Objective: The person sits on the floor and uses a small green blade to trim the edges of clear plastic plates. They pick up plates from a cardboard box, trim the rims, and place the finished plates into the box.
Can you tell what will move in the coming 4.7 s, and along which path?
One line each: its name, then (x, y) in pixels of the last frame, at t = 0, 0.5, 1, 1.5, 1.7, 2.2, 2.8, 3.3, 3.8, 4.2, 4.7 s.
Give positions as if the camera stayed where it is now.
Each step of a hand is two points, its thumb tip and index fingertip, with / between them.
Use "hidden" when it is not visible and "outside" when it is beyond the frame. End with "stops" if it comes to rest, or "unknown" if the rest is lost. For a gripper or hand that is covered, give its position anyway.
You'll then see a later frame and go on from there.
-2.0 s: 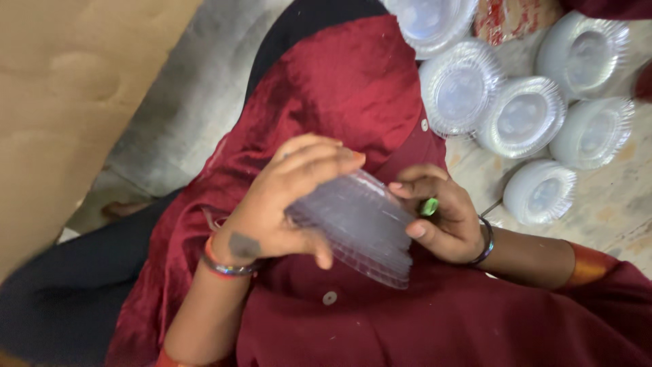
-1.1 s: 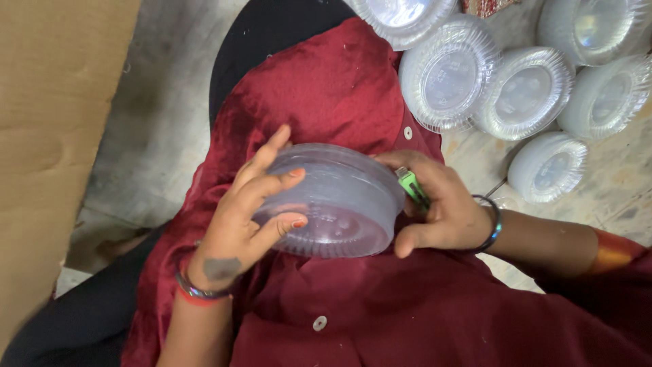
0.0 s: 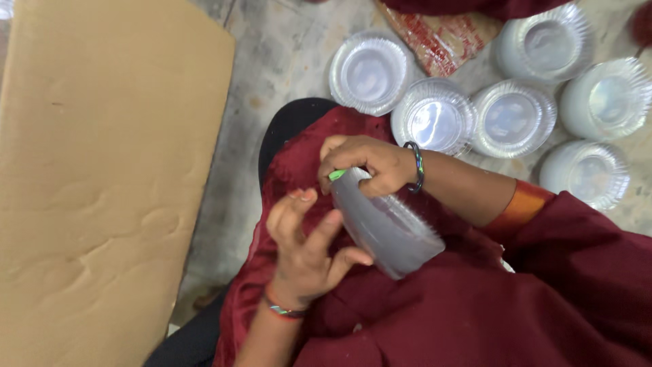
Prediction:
thick stack of clear plastic plates: (385, 224) (376, 220) (334, 186) (320, 220) (336, 219) (328, 222) (325, 175) (308, 188) (362, 195) (362, 213) (365, 211)
small green blade: (337, 175) (394, 111) (354, 121) (350, 187) (363, 187) (377, 186) (376, 127) (369, 129) (379, 134) (407, 165) (431, 174)
left hand: (376, 259)/(347, 210) (379, 279)/(362, 236) (346, 222)/(294, 205) (326, 228)/(269, 211) (344, 256)/(291, 215) (317, 223)/(258, 183) (293, 197)/(291, 192) (265, 225)/(260, 212) (350, 204)/(291, 182) (352, 229)/(310, 239) (345, 234)/(329, 246)
right hand: (358, 196)/(332, 185) (369, 125)/(367, 108) (367, 114)/(339, 126) (352, 222)/(329, 164) (363, 203)/(343, 168) (363, 195)/(346, 179) (363, 145)/(355, 115) (362, 143)/(348, 126) (403, 135)/(361, 137) (466, 187)/(372, 166) (430, 192)/(402, 160)

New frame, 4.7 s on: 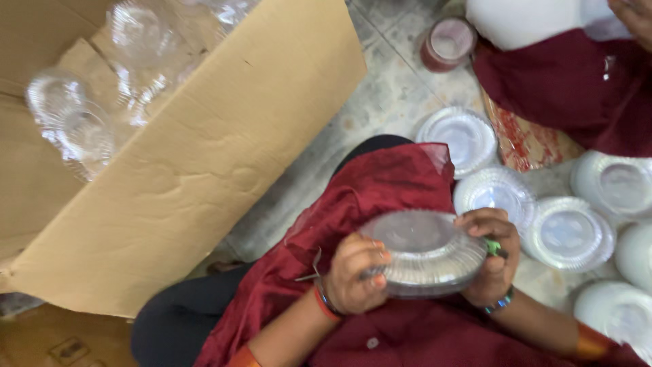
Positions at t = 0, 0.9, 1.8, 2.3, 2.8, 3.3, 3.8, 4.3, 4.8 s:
thick stack of clear plastic plates: (420, 253) (383, 330) stops
small green blade: (493, 248) (424, 283) (434, 260) (429, 300) (439, 281) (440, 279) (451, 303) (443, 287) (456, 315)
left hand: (389, 266)/(384, 266) (354, 316)/(364, 258) (360, 323)/(369, 262) (360, 324)/(371, 270) (359, 322)/(370, 271) (357, 318)/(370, 267) stops
right hand: (489, 262)/(467, 226) (430, 292)/(422, 279) (426, 291)/(408, 279) (443, 308)/(444, 303) (436, 299)/(451, 293) (431, 297)/(444, 288) (448, 322)/(459, 319) (431, 309)/(454, 296) (446, 332)/(452, 328)

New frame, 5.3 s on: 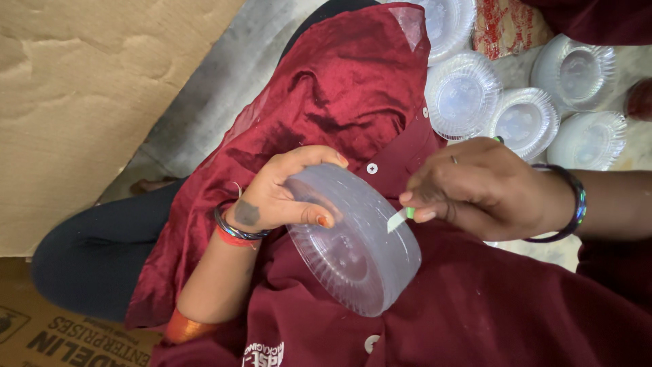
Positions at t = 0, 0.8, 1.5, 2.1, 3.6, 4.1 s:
thick stack of clear plastic plates: (352, 239) (344, 231) (336, 225) (338, 186) (346, 145) outside
small green blade: (430, 197) (439, 220) (436, 224) (452, 147) (433, 132) (504, 46)
left hand: (325, 224)/(338, 167) (320, 218)/(326, 158) (316, 210)/(317, 152) (297, 170)/(288, 121) (325, 149)/(344, 137) outside
right hand: (422, 220)/(432, 214) (422, 236)/(427, 232) (427, 231)/(432, 231) (449, 188)/(433, 126) (386, 204)/(385, 138) (508, 6)/outside

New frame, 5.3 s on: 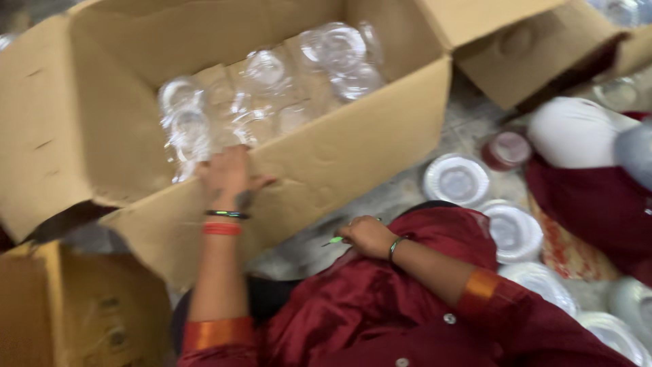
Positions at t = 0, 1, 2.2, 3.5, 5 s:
large open cardboard box: (260, 117) (217, 123) (226, 112) (215, 118) (215, 118)
thin stack of clear plastic plates: hidden hidden hidden (218, 172) (201, 159)
left hand: (275, 180)/(248, 151) (300, 176)/(277, 160) (317, 185)/(291, 180) (195, 183)/(189, 181) (203, 177)/(174, 169)
right hand: (348, 242)/(346, 238) (339, 231)/(330, 224) (317, 115)/(312, 111) (256, 142)/(245, 140) (283, 131)/(267, 106)

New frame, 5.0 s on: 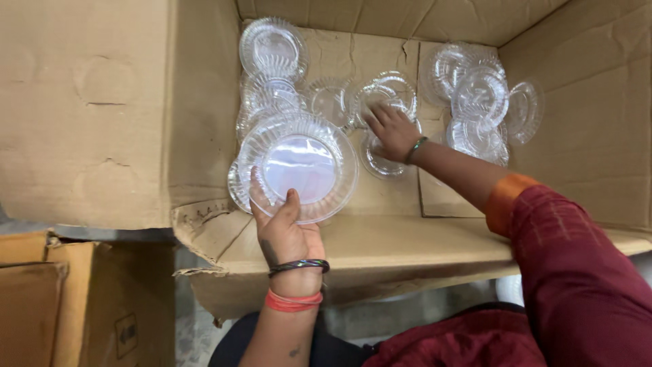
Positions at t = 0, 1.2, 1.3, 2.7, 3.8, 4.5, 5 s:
thin stack of clear plastic plates: (298, 168) (293, 168) (293, 169) (254, 150) (243, 157) (399, 178) (377, 147)
left hand: (296, 194)/(256, 165) (290, 195)/(247, 173) (291, 195)/(248, 172) (251, 185)/(224, 165) (246, 190)/(216, 169) (364, 205)/(380, 174) (348, 182)/(338, 153)
right hand: (366, 148)/(363, 113) (372, 166)/(387, 127) (375, 181)/(385, 129) (346, 172)/(355, 153) (397, 137)/(417, 113) (406, 109)/(411, 88) (317, 108)/(327, 104)

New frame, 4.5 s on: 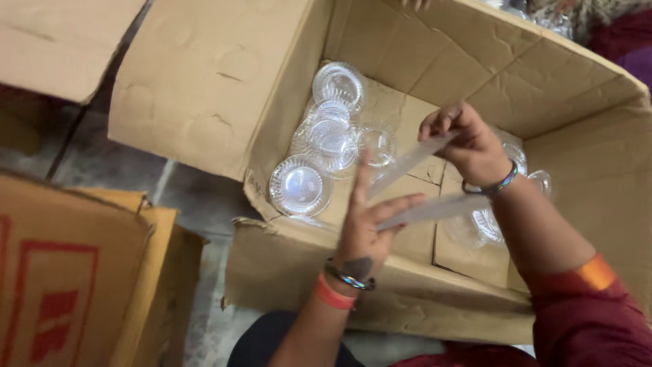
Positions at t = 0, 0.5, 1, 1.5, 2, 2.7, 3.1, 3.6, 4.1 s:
thin stack of clear plastic plates: (428, 204) (422, 171) (412, 170) (365, 166) (381, 173) (347, 164) (353, 187) (528, 288) outside
pair of clear plastic plates: hidden (335, 140) (349, 95) (525, 3) (490, 20) (518, 11) hidden hidden hidden
left hand: (394, 223)/(416, 196) (392, 197)/(389, 172) (387, 192)/(378, 168) (334, 184)/(325, 159) (338, 193)/(335, 160) (312, 190)/(310, 155) (314, 190)/(314, 161) (468, 281)/(448, 235) outside
right hand: (438, 149)/(445, 133) (346, 141)/(355, 139) (369, 97)/(370, 89) (563, 43)/(561, 25) (542, 71)/(540, 44) (469, 96)/(467, 93) (438, 176)/(470, 170) (566, 289)/(626, 267) outside

